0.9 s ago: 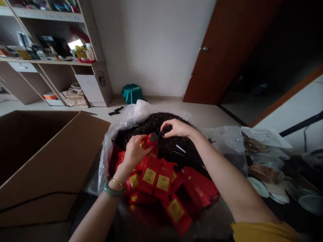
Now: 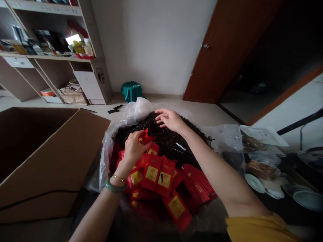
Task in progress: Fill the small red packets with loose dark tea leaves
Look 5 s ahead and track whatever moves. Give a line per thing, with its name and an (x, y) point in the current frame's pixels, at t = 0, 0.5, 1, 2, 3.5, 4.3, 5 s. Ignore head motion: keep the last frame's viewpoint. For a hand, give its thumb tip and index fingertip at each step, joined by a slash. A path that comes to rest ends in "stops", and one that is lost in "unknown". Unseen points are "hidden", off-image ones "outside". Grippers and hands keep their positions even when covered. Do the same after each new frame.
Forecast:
red tea packet with gold label: (146, 139) (145, 138) (148, 140) (146, 142) (149, 147) (157, 145) (162, 140)
left hand: (149, 141)/(146, 133) (149, 141)/(145, 133) (152, 144)/(149, 135) (150, 143)/(146, 134) (156, 153)/(152, 150) (164, 154)/(160, 141) (162, 164)/(162, 149)
right hand: (159, 122)/(151, 117) (159, 146)/(156, 141) (164, 132)/(162, 128) (151, 140)/(149, 139) (152, 146)/(148, 148) (161, 136)/(158, 138) (171, 131)/(176, 135)

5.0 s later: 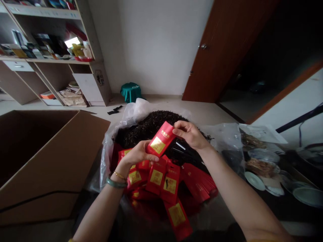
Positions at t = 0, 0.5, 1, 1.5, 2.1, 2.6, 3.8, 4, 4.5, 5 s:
red tea packet with gold label: (161, 140) (163, 143) (163, 147) (167, 152) (168, 157) (167, 162) (164, 169) (165, 168) (164, 166) (164, 164)
left hand: (161, 163)/(162, 149) (163, 154)/(161, 152) (167, 157)/(163, 155) (173, 155)/(171, 149) (168, 151)/(164, 148) (165, 150)/(163, 159) (170, 150)/(164, 162) (178, 162)/(171, 163) stops
right hand: (169, 130)/(175, 134) (165, 146)/(168, 146) (161, 151)/(163, 151) (170, 149)/(173, 140) (172, 151)/(176, 149) (172, 153)/(173, 153) (171, 156)/(172, 157) (170, 155)/(172, 158) (184, 149)/(182, 145) (186, 150)/(186, 144)

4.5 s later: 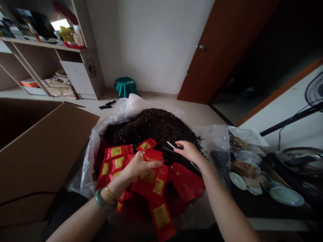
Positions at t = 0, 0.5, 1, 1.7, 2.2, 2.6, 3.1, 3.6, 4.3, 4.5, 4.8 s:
black handheld heat sealer: (176, 151) (173, 147) (163, 161) (162, 160) (163, 160) (163, 158) (164, 158) (164, 158) (164, 158) (164, 157) (174, 146)
left hand: (165, 164)/(161, 161) (165, 164)/(160, 162) (165, 167)/(159, 164) (165, 171)/(156, 170) (166, 170)/(164, 165) (164, 171)/(164, 163) (165, 172)/(163, 161) (163, 171)/(162, 164) (165, 171)/(162, 165) (164, 167)/(159, 167) (162, 159)/(158, 157)
right hand: (174, 149)/(172, 144) (177, 150)/(177, 144) (165, 160)/(159, 150) (161, 169)/(157, 153) (162, 166)/(156, 155) (162, 165)/(158, 151) (163, 162)/(159, 155) (163, 163)/(159, 159) (163, 163)/(160, 159) (162, 162)/(160, 159) (170, 154)/(169, 143)

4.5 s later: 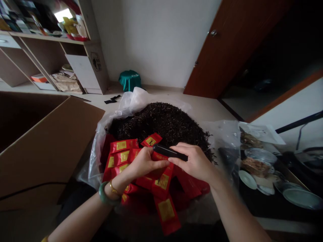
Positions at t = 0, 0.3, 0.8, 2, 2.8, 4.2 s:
red tea packet with gold label: (158, 162) (156, 158) (154, 160) (148, 161) (135, 170) hidden
black handheld heat sealer: (170, 153) (180, 142) (182, 154) stops
red tea packet with gold label: (167, 212) (167, 212) (167, 212) (167, 212) (167, 222) hidden
red tea packet with gold label: hidden hidden (188, 175) (185, 173) (190, 150) (169, 190)
large bunch of red tea packets: hidden hidden (155, 182) (155, 182) (155, 182) (159, 164)
left hand: (170, 163)/(165, 162) (168, 154)/(163, 152) (159, 143)/(155, 154) (150, 152)/(152, 153) (169, 232)/(183, 201) (150, 166)/(144, 143)
right hand: (168, 158)/(166, 155) (177, 150)/(176, 138) (171, 145)/(168, 140) (187, 186)/(184, 174) (198, 154)/(193, 152) (164, 183)/(172, 156)

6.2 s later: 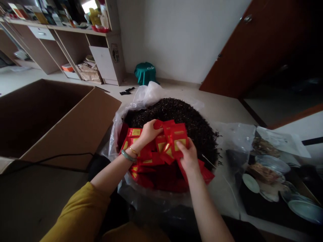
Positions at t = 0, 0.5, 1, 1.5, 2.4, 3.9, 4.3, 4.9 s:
large bunch of red tea packets: (171, 141) (163, 141) (164, 145) (165, 145) (167, 146) (91, 126) (37, 119) hidden
small bunch of red tea packets: (131, 138) (131, 138) (131, 138) (135, 147) (136, 148) (43, 125) (26, 131) hidden
left hand: (163, 128)/(159, 126) (158, 129)/(159, 125) (162, 129)/(163, 130) (139, 155)/(148, 130) (145, 144)/(153, 128) (65, 124)/(67, 107) (7, 117)/(14, 117) (121, 137)/(126, 122)
right hand: (179, 141)/(181, 139) (161, 144)/(169, 131) (166, 147)/(167, 138) (170, 149)/(171, 142) (173, 147)/(172, 143) (97, 112)/(97, 113) (31, 103)/(36, 110) (131, 109)/(126, 109)

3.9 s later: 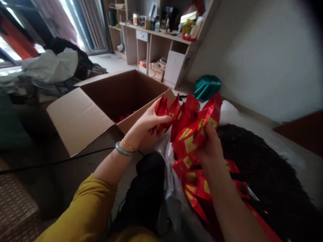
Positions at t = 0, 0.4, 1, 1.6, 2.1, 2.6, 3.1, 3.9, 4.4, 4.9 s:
large bunch of red tea packets: (194, 131) (136, 99) hidden hidden hidden hidden hidden hidden hidden hidden
small bunch of red tea packets: (165, 114) (122, 104) hidden hidden hidden hidden hidden hidden hidden hidden
fanned bunch of red tea packets: hidden hidden (197, 176) (211, 182) (213, 183) (219, 187) (212, 181) (208, 177) (206, 175) (228, 191)
red tea packet with dark-marked gold label: hidden (226, 163) (226, 163) (226, 163) (226, 163) (226, 163) (226, 163) (231, 164) (233, 166) (228, 166)
red tea packet with gold label: hidden (236, 184) (236, 184) (236, 184) (236, 184) (236, 184) (227, 178) (235, 170) (227, 174) (222, 173)
left hand: (172, 118)/(170, 102) (122, 90)/(120, 90) (209, 154)/(207, 137) (199, 173)/(199, 148) (203, 193)/(210, 160) (215, 195)/(216, 178) (207, 182)/(207, 174) unknown
right hand: (202, 120)/(193, 118) (139, 86)/(136, 92) (254, 137)/(224, 127) (206, 197)/(206, 187) (211, 191)/(229, 185) (219, 192)/(231, 174) (228, 186)/(230, 167) (231, 173)/(234, 164) (227, 164)/(222, 168) unknown

